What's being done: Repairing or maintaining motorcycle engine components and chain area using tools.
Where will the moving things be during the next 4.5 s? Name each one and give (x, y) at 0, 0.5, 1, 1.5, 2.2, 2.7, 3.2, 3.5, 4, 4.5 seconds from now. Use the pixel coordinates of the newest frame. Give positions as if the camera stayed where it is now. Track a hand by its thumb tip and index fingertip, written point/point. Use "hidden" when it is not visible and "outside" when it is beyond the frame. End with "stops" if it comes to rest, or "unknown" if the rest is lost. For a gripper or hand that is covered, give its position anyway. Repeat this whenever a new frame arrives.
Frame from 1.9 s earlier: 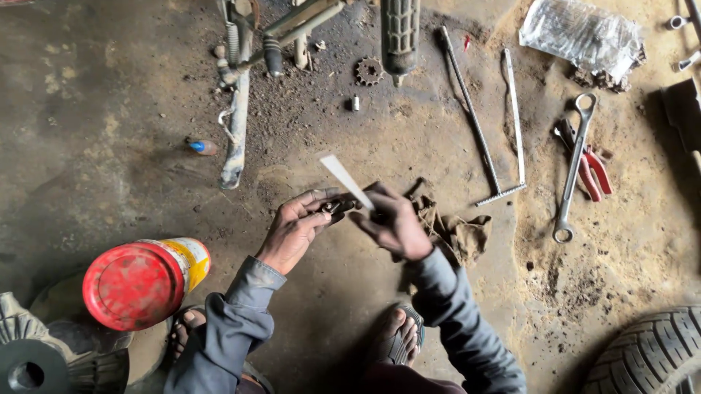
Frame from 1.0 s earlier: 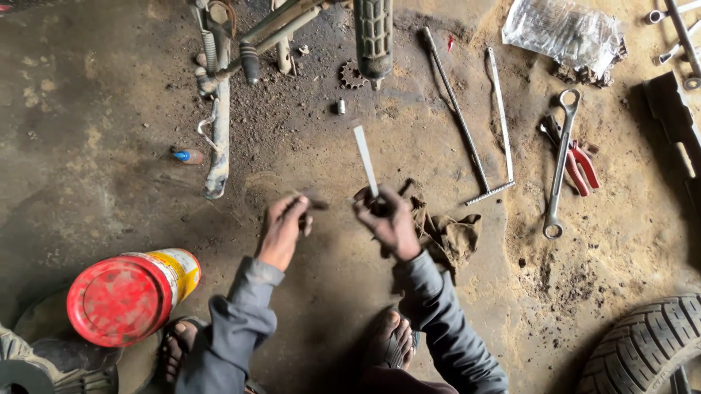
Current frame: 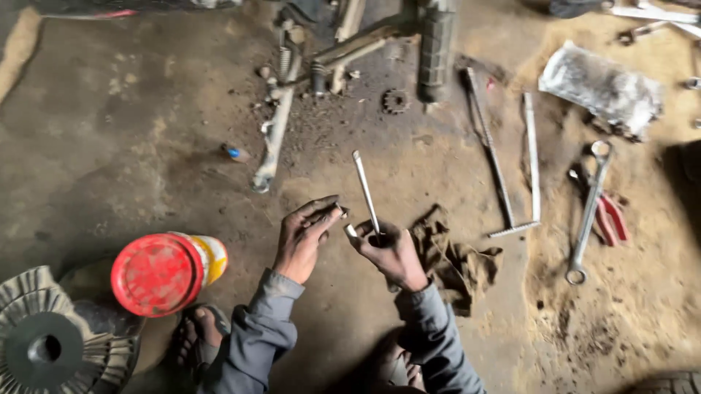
T-handle socket wrench: (373, 218) (384, 215) (381, 220) (352, 253) (357, 251) (340, 169) (321, 89) (312, 83) (308, 79) (290, 93)
small silver socket: (352, 232) (355, 242) (322, 219) (288, 194) (313, 212) (296, 105) (242, 20) (233, 4) outside (210, 4)
small dark bolt: (342, 211) (355, 216) (354, 211) hidden hidden hidden hidden hidden hidden hidden
left hand: (334, 222)/(340, 201) (352, 221)/(354, 213) (355, 224)/(356, 207) (285, 173)/(297, 162) (310, 182)/(312, 163) (312, 63)/(314, 69) (337, 52)/(300, 16) (326, 36)/outside (325, 33)/outside (295, 63)/(306, 61)
right hand: (356, 241)/(361, 238) (369, 241)/(363, 235) (358, 242)/(362, 231) (361, 275)/(350, 264) (366, 272)/(352, 268) (345, 201)/(325, 202) (307, 109)/(299, 131) (292, 104)/(286, 120) (282, 108)/(279, 123) (272, 93)/(250, 100)

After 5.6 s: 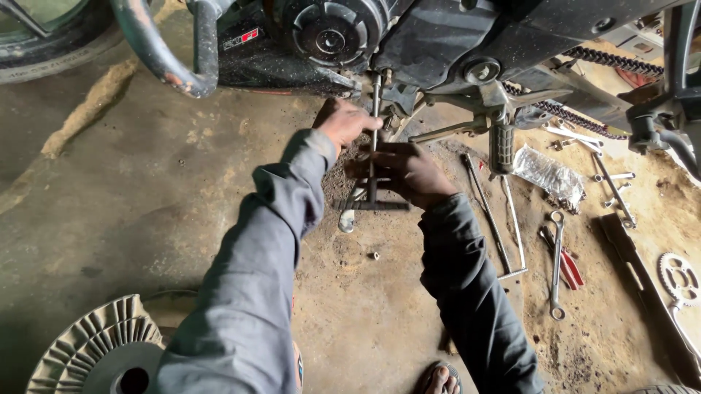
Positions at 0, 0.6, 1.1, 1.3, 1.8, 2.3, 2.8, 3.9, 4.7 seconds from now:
T-handle socket wrench: (373, 147) (373, 140) (378, 141) (379, 138) (380, 139) (375, 143) (370, 139) (371, 190) (369, 189)
small silver socket: (377, 83) (375, 80) (381, 80) (381, 81) (382, 78) (378, 83) (372, 85) (377, 131) (372, 128)
left hand: (376, 125)/(356, 112) (384, 121)/(355, 109) (382, 117)/(354, 105) (395, 110)/(354, 84) (390, 111)/(362, 97) (380, 103)/(365, 93) (365, 81)/(369, 87) (352, 131)/(356, 130) (379, 93)/(384, 100)
right hand: (374, 159)/(361, 159) (372, 154)/(359, 153) (377, 152)/(361, 145) (376, 154)/(371, 152) (381, 151)/(369, 151) (382, 149)/(368, 143) (365, 153)/(363, 157) (362, 206)/(358, 207) (364, 207)/(359, 210)

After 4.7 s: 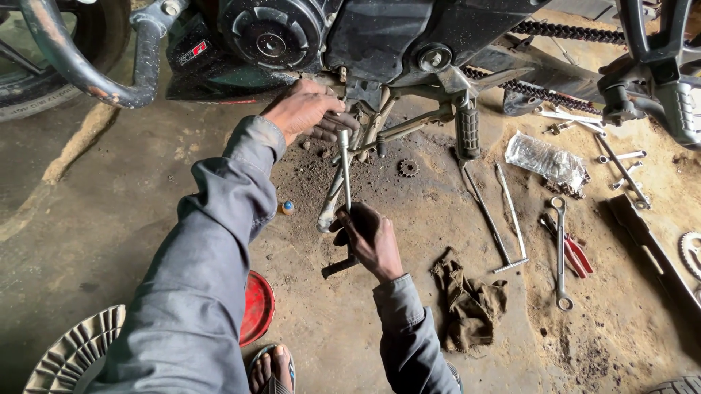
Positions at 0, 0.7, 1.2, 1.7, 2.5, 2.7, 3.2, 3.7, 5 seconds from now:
T-handle socket wrench: (347, 197) (356, 187) (404, 102) (391, 96) (399, 102) (410, 98) (424, 85) (421, 83) (419, 81)
small silver socket: (343, 139) (354, 122) (388, 24) (376, 27) (400, 18) (400, 17) (411, 7) stops
left hand: (342, 106)/(349, 112) (357, 108)/(361, 115) (391, 37)/(390, 39) (383, 38)/(376, 31) (417, 64)/(395, 68) (421, 61)/(415, 78) (425, 55)/(420, 65) (423, 58)/(421, 65) (426, 45)/(412, 50)
right hand: (343, 214)/(341, 218) (356, 201)/(340, 200) (401, 117)/(389, 129) (387, 102)/(376, 116) (389, 127)/(390, 130) (410, 108)/(396, 101) (435, 91)/(405, 95) (420, 95)/(404, 103) (416, 94)/(404, 101)

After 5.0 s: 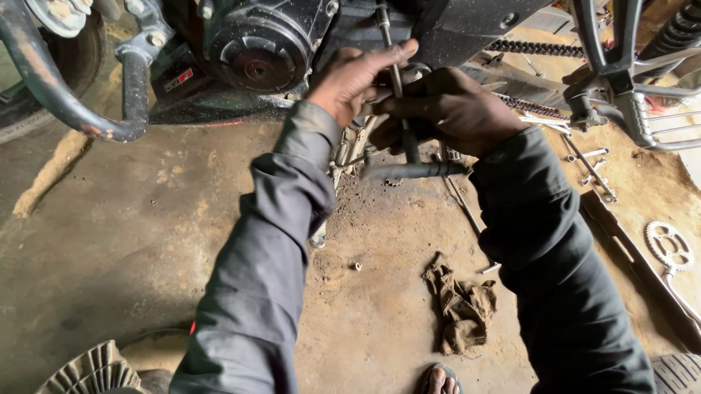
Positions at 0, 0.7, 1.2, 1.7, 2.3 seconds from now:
T-handle socket wrench: (398, 92) (398, 94) (404, 102) (410, 114) (397, 111)
small silver socket: (382, 17) (382, 17) (384, 22) (373, 37) (370, 28)
left hand: (402, 55)/(389, 58) (402, 57)/(371, 59) (408, 63)/(402, 74) (410, 71)/(407, 77) (399, 63)/(405, 72)
right hand: (396, 107)/(383, 113) (397, 104)/(381, 108) (413, 89)/(398, 98) (410, 176)/(436, 164) (408, 162)/(392, 121)

